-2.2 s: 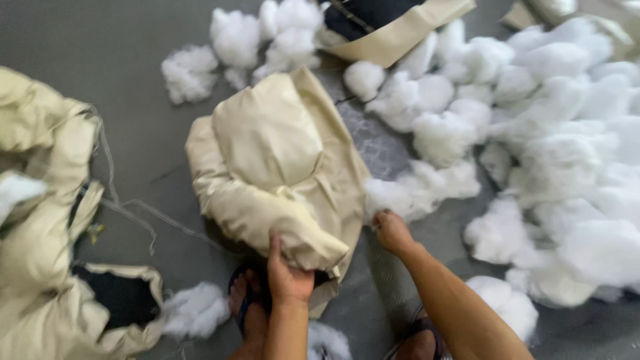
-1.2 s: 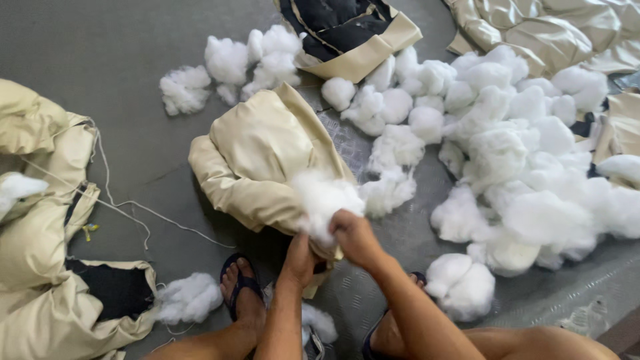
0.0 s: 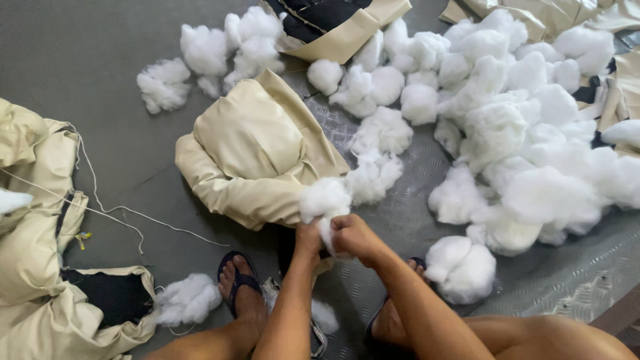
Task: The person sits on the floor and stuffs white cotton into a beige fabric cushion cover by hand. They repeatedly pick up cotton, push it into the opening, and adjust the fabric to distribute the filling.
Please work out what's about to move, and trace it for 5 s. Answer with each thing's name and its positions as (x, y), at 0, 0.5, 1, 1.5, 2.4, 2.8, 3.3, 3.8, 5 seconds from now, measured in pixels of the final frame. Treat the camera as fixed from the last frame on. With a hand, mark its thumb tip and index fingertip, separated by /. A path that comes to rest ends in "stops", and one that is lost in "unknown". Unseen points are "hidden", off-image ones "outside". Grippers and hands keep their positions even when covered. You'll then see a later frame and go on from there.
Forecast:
beige cushion cover: (255, 160) (254, 166) (250, 160) (248, 159) (253, 156) (252, 157) (251, 158) (250, 155) (243, 154)
white cotton clump: (325, 203) (290, 170) (319, 153) (319, 153) (319, 153) (319, 153) (319, 153) (319, 153) (328, 157)
loose white cotton clump: (378, 153) (378, 153) (378, 153) (378, 153) (378, 153) (378, 153) (378, 153) (378, 153) (364, 139)
small white cotton tuft: hidden (499, 148) (313, 234) (295, 243) (294, 212) (270, 207) hidden hidden hidden
left hand: (319, 213)/(322, 208) (284, 183)/(298, 185) (296, 206)/(269, 177) (280, 194)/(247, 174) (286, 212)/(280, 195) (265, 204)/(250, 189) (282, 223)/(281, 203) (274, 223)/(272, 208) (312, 200)/(320, 194)
right hand: (335, 240)/(330, 239) (515, 140)/(519, 127) (326, 245)/(316, 232) (299, 241)/(294, 231) (301, 213)/(298, 206) (287, 244)/(280, 209) (285, 226)/(283, 203) (283, 244)/(284, 232) (355, 215)/(347, 199)

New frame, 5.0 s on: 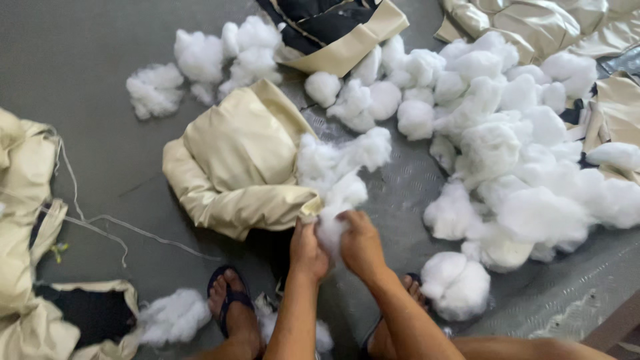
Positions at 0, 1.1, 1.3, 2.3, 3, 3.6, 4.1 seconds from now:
beige cushion cover: (238, 165) (247, 170) (244, 170) (247, 167) (249, 169) (246, 174) (247, 176)
loose white cotton clump: (364, 155) (381, 200) stops
small white cotton tuft: (332, 228) (336, 221) (302, 226) hidden hidden hidden hidden
left hand: (308, 213)/(315, 207) (288, 200)/(279, 188) (279, 205)/(270, 190) (287, 224)/(269, 199) (281, 233)/(255, 202) (261, 231)/(281, 222) (254, 230)/(271, 225)
right hand: (352, 230)/(344, 213) (335, 226)/(340, 210) (304, 235)/(308, 223) (296, 237)/(288, 214) (287, 253)/(278, 226) (276, 260)/(270, 234) (266, 273)/(262, 244)

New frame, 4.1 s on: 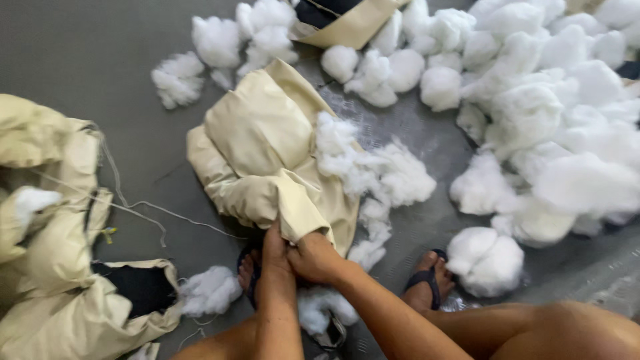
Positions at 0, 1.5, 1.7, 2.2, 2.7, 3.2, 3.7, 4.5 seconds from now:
small white cotton wad: hidden (336, 207) (334, 206) (324, 205) (318, 204) (324, 215) (341, 234) (347, 232)
left hand: (278, 210)/(295, 205) (310, 198)/(266, 186) (289, 191)/(264, 183) (304, 199)/(295, 181) (308, 206)/(294, 191) (306, 204)/(295, 187) (314, 208)/(305, 196) (319, 195)/(312, 190)
right hand: (290, 250)/(285, 223) (335, 213)/(332, 198) (334, 212)/(338, 188) (321, 201)/(321, 197) (315, 204)/(312, 195) (325, 196)/(338, 179) (323, 200)/(329, 186) (335, 189)/(348, 181)

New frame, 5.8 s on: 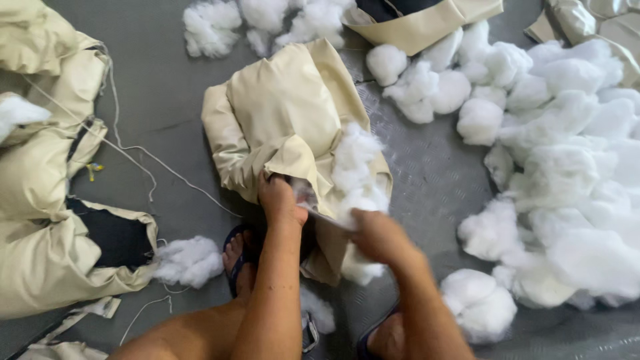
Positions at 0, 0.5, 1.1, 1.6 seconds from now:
small white cotton wad: (300, 190) (318, 211) hidden hidden
left hand: (275, 164)/(273, 154) (311, 194)/(307, 175) (327, 214)/(318, 198) (337, 228)/(332, 216)
right hand: (351, 233)/(355, 219) (324, 207)/(329, 167) (333, 198)/(338, 193) (346, 188)/(340, 193)

